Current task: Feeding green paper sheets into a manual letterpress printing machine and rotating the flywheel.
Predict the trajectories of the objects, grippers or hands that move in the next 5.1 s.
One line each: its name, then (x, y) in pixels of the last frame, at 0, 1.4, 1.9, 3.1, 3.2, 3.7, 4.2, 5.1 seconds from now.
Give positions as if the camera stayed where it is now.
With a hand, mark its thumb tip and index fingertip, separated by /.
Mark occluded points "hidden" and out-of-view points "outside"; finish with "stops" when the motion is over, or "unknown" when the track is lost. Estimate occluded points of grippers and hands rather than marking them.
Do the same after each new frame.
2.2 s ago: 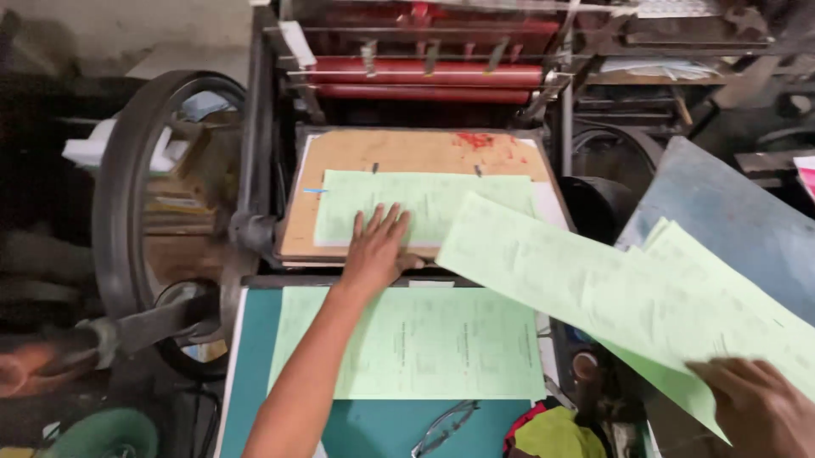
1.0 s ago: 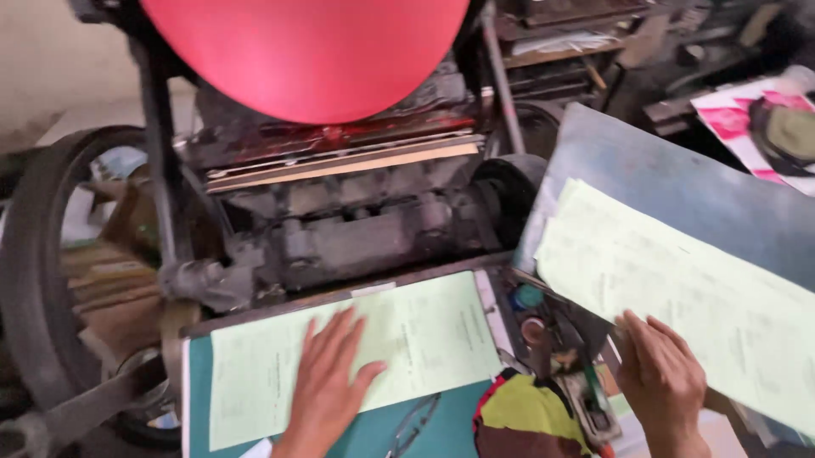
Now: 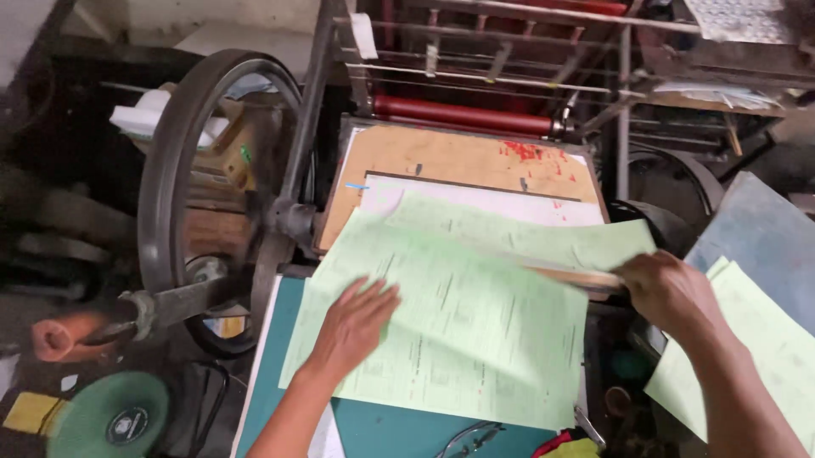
green printed paper sheet: (452, 305) (440, 359) (440, 359) hidden hidden hidden hidden hidden
green printed paper sheet: (522, 238) hidden (467, 287) (463, 339) (463, 339) (463, 339) hidden hidden
green printed paper sheet: (764, 350) (731, 423) (539, 243) hidden hidden (483, 204) (431, 348) (452, 343)
green printed paper sheet: hidden (811, 370) (811, 370) (787, 457) (763, 450) (584, 288) (476, 205) (481, 210)
green printed paper sheet: hidden hidden hidden outside outside outside outside (741, 355)
left hand: (373, 314)/(396, 297) (585, 370)/(585, 366) (399, 290)/(417, 277) (564, 390)/(566, 331) (655, 424)/(663, 403) (423, 257)/(433, 229) (345, 393)/(321, 336) (559, 365)/(568, 315)
right hand: (631, 281)/(619, 272) outside (638, 306)/(626, 295) (725, 438)/(729, 428) outside/(687, 433) (706, 381)/(687, 358) (552, 242)/(545, 231) (744, 456)/(757, 433)

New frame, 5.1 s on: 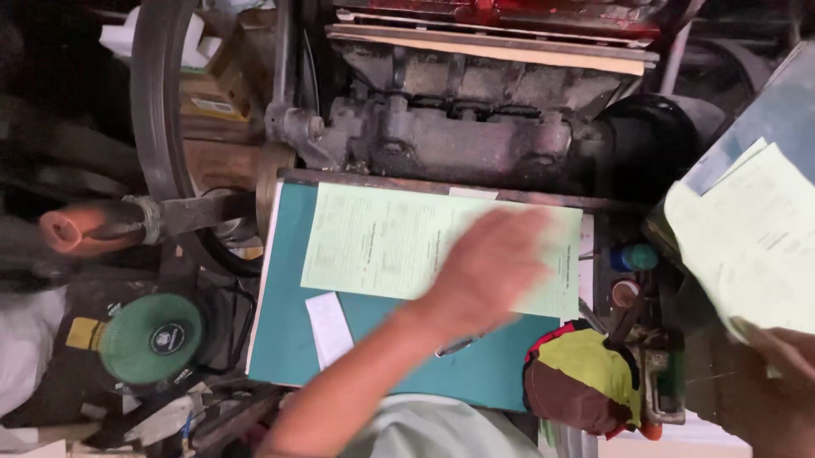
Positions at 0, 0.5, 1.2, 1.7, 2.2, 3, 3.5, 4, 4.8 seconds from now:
green printed paper sheet: (472, 126) (474, 129) (426, 271) (453, 257) (437, 259) hidden hidden hidden hidden
green printed paper sheet: (751, 254) (660, 254) (455, 120) hidden hidden (421, 268) (424, 269) (424, 269) (444, 273)
green printed paper sheet: hidden (737, 222) (737, 222) (763, 254) (711, 301) (459, 117) hidden hidden (472, 165)
metal lever with orange handle: (96, 225) (96, 225) (96, 225) (96, 225) (96, 225) (96, 225) hidden hidden (150, 14)
left hand: (542, 273)/(550, 220) (477, 200)/(467, 142) (354, 322)/(311, 256) (386, 270)/(354, 204) (576, 269)/(579, 274) (354, 334)/(335, 283) unknown
right hand: (744, 354)/(760, 331) (746, 328)/(742, 315) (538, 172)/(531, 148) (748, 341)/(767, 332) (734, 402)/(738, 379) (548, 149)/(540, 142) (706, 387)/(711, 372) (647, 363)/(683, 359) (529, 356)/(558, 286)

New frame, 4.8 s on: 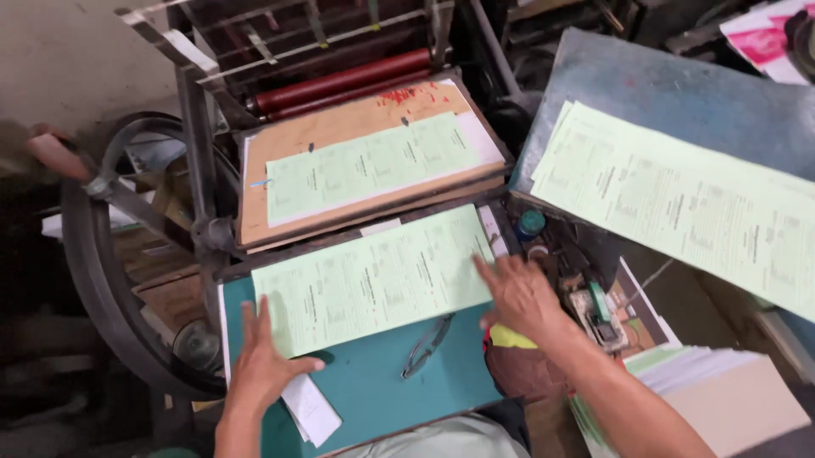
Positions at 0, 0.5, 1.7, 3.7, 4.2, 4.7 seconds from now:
green printed paper sheet: (376, 280) (381, 286) hidden hidden hidden (381, 310)
green-handled ink knife: (592, 290) (595, 288) (578, 288) (284, 11) outside (295, 58)
left hand: (315, 364)/(244, 293) (323, 358)/(253, 311) unknown
right hand: (484, 325)/(475, 252) (577, 300)/(614, 298) (599, 315)/(594, 303) (284, 8)/(300, 2) outside (299, 67)/(319, 46)

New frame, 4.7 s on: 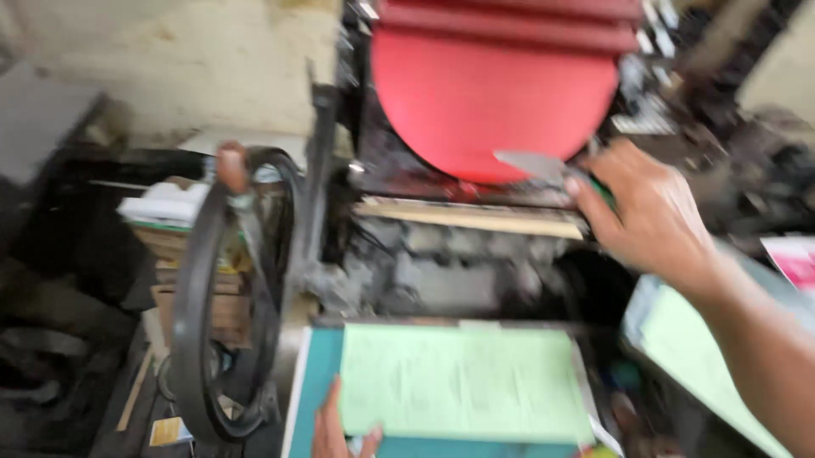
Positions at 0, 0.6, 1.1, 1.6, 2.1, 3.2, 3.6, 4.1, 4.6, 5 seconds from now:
green printed paper sheet: (461, 382) (452, 392) (471, 393) (507, 382) (500, 369) (503, 379) stops
green printed paper sheet: (476, 269) (476, 269) (476, 269) (476, 269) (476, 269) (476, 269) (482, 271) (488, 273) (495, 275) (486, 361)
green printed paper sheet: (700, 363) (700, 363) (700, 363) (800, 418) (784, 405) (718, 352) (718, 352) (739, 377) (659, 386) (508, 279)
green-handled ink knife: (560, 172) (668, 443) (659, 453) stops
metal lever with orange handle: (233, 169) (233, 169) (233, 169) (233, 169) (233, 169) (260, 192) (190, 339) (200, 376) stops
left hand: (376, 428)/(335, 380) (341, 414)/(329, 375) (348, 415)/(325, 378) (375, 413)/(349, 377) (376, 401)/(347, 366) (288, 229)/(252, 189) (229, 354)/(165, 338) (605, 409)/(608, 373) (512, 328)/(502, 296) (423, 379)/(436, 357)
right hand: (573, 183)/(588, 173) outside (705, 432)/(743, 409) (742, 419)/(747, 406) (683, 417)/(679, 404) (558, 324)/(560, 296) (736, 439)/(762, 420) (733, 438)/(733, 423) outside (611, 303)/(600, 301)

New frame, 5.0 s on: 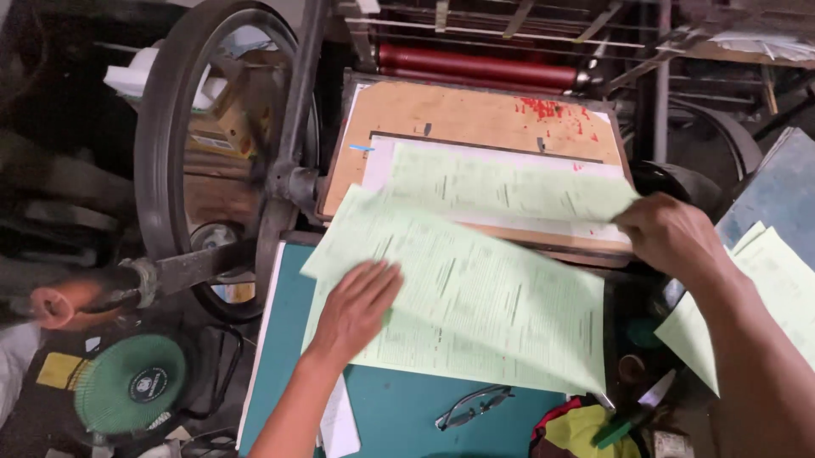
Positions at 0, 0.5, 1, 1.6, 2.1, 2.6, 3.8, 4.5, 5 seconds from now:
green printed paper sheet: (458, 282) (449, 311) (455, 311) (455, 311) hidden hidden hidden hidden hidden
green printed paper sheet: (509, 187) hidden hidden (477, 162) (418, 329) (436, 302) (452, 336) hidden hidden
green printed paper sheet: (770, 293) (770, 293) (742, 317) (655, 268) (468, 166) hidden (477, 255) (444, 317) (449, 328)
green printed paper sheet: hidden hidden hidden (783, 302) (783, 302) (783, 302) (545, 212) hidden hidden
green printed paper sheet: hidden hidden hidden hidden hidden hidden (780, 319) (780, 319) (761, 347)
left hand: (384, 295)/(399, 274) (394, 369)/(375, 307) (490, 311)/(481, 265) (461, 232)/(453, 170) (349, 358)/(345, 316) (363, 362)/(319, 298) (394, 253)/(409, 232) (402, 370)/(383, 313) (599, 375)/(613, 318)
right hand: (634, 227)/(621, 222) (618, 283)/(630, 255) (749, 406)/(760, 400) (752, 367)/(742, 360) (563, 198)/(555, 189) (669, 323)/(704, 294) (664, 257)/(648, 248) (663, 302)/(698, 279) (745, 420)/(779, 400)

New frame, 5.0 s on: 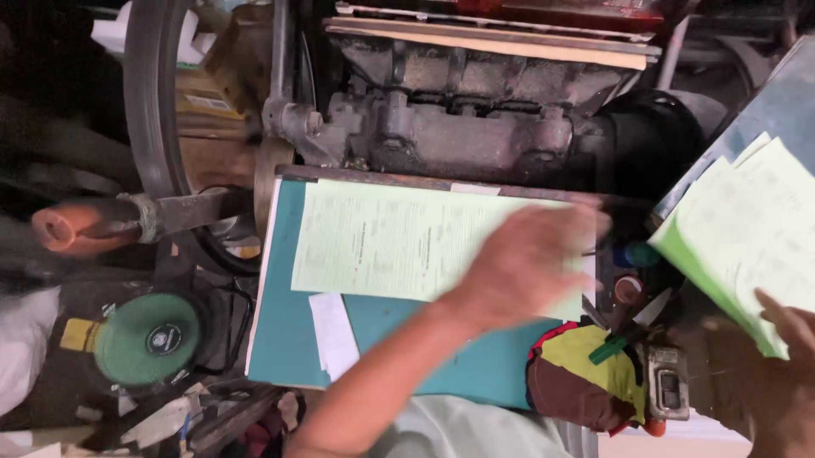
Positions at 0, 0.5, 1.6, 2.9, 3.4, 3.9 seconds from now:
green printed paper sheet: hidden (474, 103) (445, 238) (413, 299) hidden hidden
green printed paper sheet: (745, 242) (659, 201) hidden (424, 239) (445, 237) (428, 234)
green printed paper sheet: hidden (796, 187) (800, 269) (478, 109) hidden hidden
left hand: (585, 287)/(595, 226) (474, 174)/(452, 109) (486, 297)/(487, 238) (366, 268)/(376, 246) (364, 294)/(314, 225) (539, 257)/(538, 210)
right hand: (737, 336)/(772, 314) (765, 270)/(759, 252) (729, 303)/(744, 278) (577, 137)/(570, 127) (667, 228)/(703, 203) unknown

